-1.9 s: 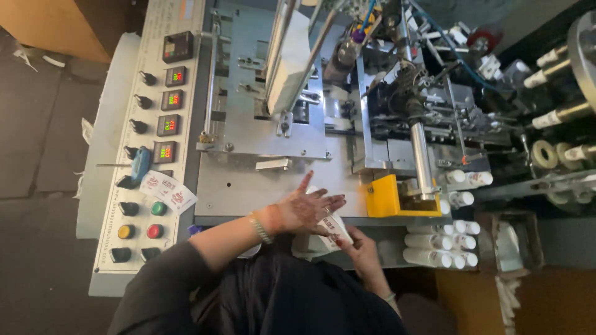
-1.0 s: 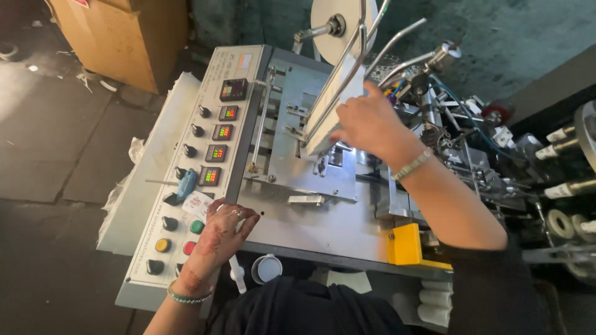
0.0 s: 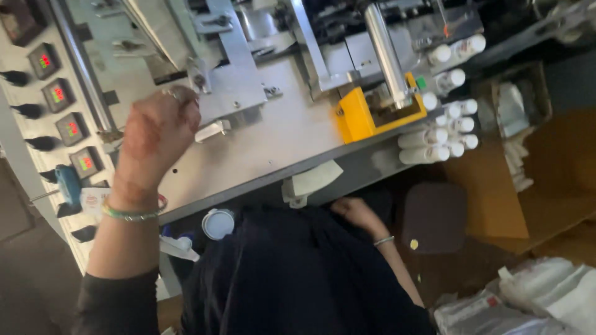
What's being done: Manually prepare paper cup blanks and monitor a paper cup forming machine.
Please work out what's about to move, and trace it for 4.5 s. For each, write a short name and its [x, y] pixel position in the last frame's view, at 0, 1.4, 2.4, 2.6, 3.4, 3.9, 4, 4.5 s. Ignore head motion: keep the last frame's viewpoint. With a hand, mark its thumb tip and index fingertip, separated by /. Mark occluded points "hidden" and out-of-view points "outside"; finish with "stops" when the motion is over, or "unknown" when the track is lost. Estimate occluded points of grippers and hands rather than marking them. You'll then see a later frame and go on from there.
thick stack of printed cup blanks: [315, 178] [317, 170] [341, 179] [338, 188] [327, 117] [320, 120] [320, 124] [297, 145]
left hand: [193, 102]/[194, 103] [296, 179]/[298, 175] [305, 129]/[329, 141] [323, 185]/[328, 161] [315, 122]/[331, 98] [317, 137]/[331, 107] [317, 145]/[330, 113] [275, 133]/[274, 132]
right hand: [335, 207]/[335, 208] [326, 168]/[333, 158] [353, 177]/[359, 148] [349, 176]/[350, 150] [371, 155]/[373, 138] [375, 148]/[376, 137] [373, 143]/[375, 132] [312, 129]/[314, 109]

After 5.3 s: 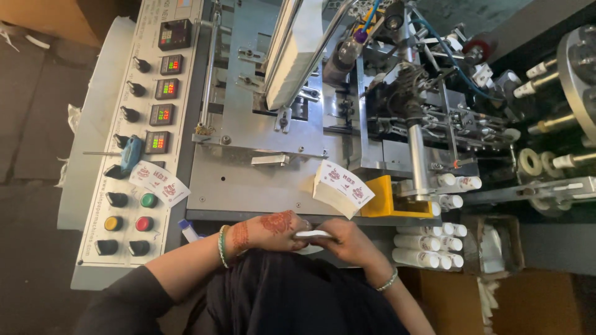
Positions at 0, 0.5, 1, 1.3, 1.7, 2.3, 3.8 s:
pile of printed cup blanks: [313, 234] [308, 237] [299, 230] [309, 213] [273, 197] [270, 189] [270, 189]
thin bunch of cup blanks: hidden hidden hidden hidden hidden [305, 223] [270, 185]
left hand: [305, 248]/[304, 238] [306, 251]/[302, 231] [296, 240]/[298, 226] [306, 212]/[301, 213] [264, 187]/[259, 180] [298, 235]/[296, 232] [267, 202]/[260, 183]
right hand: [319, 244]/[317, 230] [316, 245]/[311, 223] [298, 218]/[309, 223] [323, 213]/[324, 200] [338, 195]/[346, 185] [319, 235]/[323, 225] [284, 195]/[282, 180]

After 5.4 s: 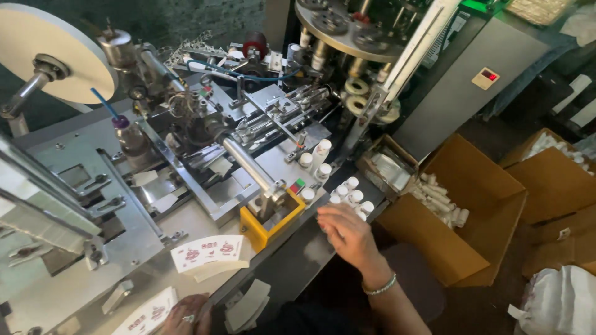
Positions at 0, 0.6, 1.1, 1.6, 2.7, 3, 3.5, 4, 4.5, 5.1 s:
stack of nested white paper cups: [421, 47] [421, 47] outside [487, 21] [342, 150] stops
stack of nested white paper cups: hidden hidden hidden [435, 54] [435, 54] [435, 54] [430, 36] [472, 41] [366, 160] [350, 165]
left hand: [210, 326]/[208, 318] [318, 256]/[317, 251] [335, 254]/[332, 248] [367, 246]/[364, 244] [377, 249]/[371, 252] [371, 252]/[366, 252] [373, 250]/[370, 253] [376, 253]/[371, 252] [381, 246]/[377, 251] [384, 257]/[387, 265]
right hand: [322, 222]/[322, 217] [471, 112]/[468, 111] [434, 23]/[437, 7] [478, 46]/[480, 26] [343, 139]/[339, 126] [421, 83]/[417, 85] [407, 72]/[408, 53] [465, 55]/[469, 36] [386, 157]/[377, 147] [359, 149]/[353, 138]

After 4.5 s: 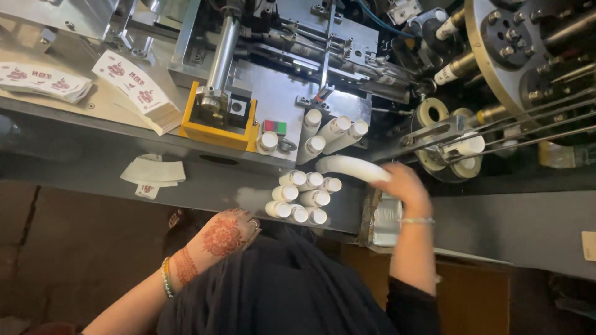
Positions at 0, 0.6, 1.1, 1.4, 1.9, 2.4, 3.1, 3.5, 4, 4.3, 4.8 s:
stack of nested white paper cups: [354, 167] [336, 155] [336, 150] stops
thin bunch of cup blanks: hidden hidden hidden [119, 78] [79, 67] [109, 53] [44, 132] [52, 123] [30, 84] [40, 71] hidden
left hand: [256, 232]/[248, 230] [227, 234]/[223, 243] [161, 191]/[154, 190] [65, 146]/[66, 145] [38, 100]/[58, 116] [52, 88]/[70, 108] [23, 140]/[42, 136] [59, 143]/[75, 126] [51, 110]/[60, 98] [38, 86]/[39, 62] [26, 81]/[28, 62]
right hand: [373, 186]/[379, 171] [356, 150]/[366, 136] [276, 171]/[274, 157] [125, 99]/[130, 82] [87, 93]/[90, 79] [108, 76]/[115, 69] [59, 137]/[52, 129] [20, 111]/[38, 106] outside/[9, 65] [50, 75]/[52, 60] [129, 95]/[140, 86]

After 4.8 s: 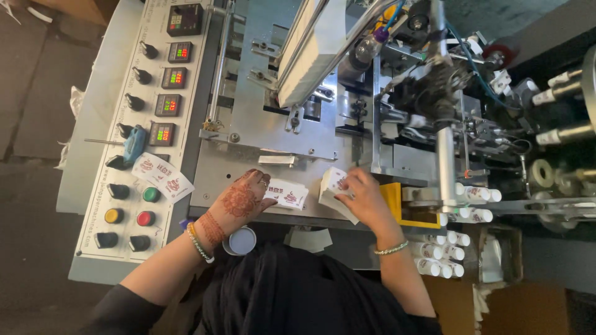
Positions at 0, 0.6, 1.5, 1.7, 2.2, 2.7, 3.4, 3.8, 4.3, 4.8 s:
thin bunch of cup blanks: [338, 181] [311, 231] [302, 233] [291, 233] [276, 189] hidden hidden hidden hidden hidden
thin bunch of cup blanks: hidden hidden hidden hidden hidden [343, 186] [334, 271] [335, 298] [319, 278] [295, 198]
left hand: [275, 202]/[267, 183] [306, 245]/[304, 245] [303, 247]/[293, 236] [292, 243]/[288, 231] [274, 206]/[260, 185] [277, 203]/[270, 185] [319, 282]/[323, 272] [337, 312]/[326, 293] [318, 287]/[309, 268] [290, 205]/[283, 201]
right hand: [337, 198]/[345, 189] [323, 252]/[328, 237] [301, 225]/[315, 225] [291, 220]/[302, 227] [283, 191]/[284, 178] [342, 201]/[350, 188] [341, 281]/[340, 259] [349, 318]/[343, 311] [321, 272]/[327, 274] [305, 207]/[302, 189]

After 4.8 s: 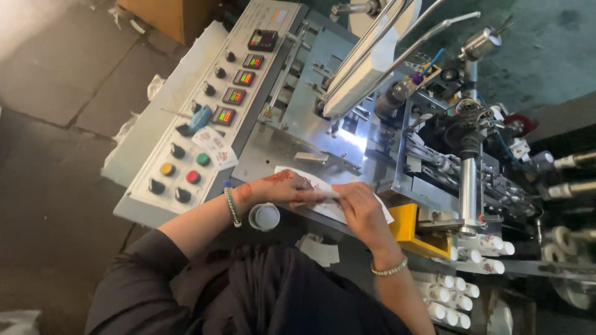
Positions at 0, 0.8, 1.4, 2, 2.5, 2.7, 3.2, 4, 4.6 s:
pile of printed cup blanks: [303, 181] [303, 181] [303, 181] [303, 181] [303, 181] [303, 181] [302, 185] [306, 167] [323, 153]
thin bunch of cup blanks: hidden [363, 198] [324, 236] [307, 230] [317, 180] [308, 178] hidden hidden hidden
left hand: [319, 198]/[311, 200] [301, 186]/[308, 175] [310, 242]/[313, 235] [293, 240]/[299, 221] [312, 195]/[304, 197] [307, 185]/[305, 171] [289, 199]/[299, 178] [294, 186]/[308, 167] [308, 144]/[316, 134]
right hand: [333, 201]/[334, 185] [361, 212]/[370, 204] [325, 243]/[328, 227] [316, 245]/[310, 221] [333, 187]/[331, 164] [312, 196]/[319, 181] [297, 201]/[309, 177] [290, 192]/[328, 148] [314, 170]/[325, 151]

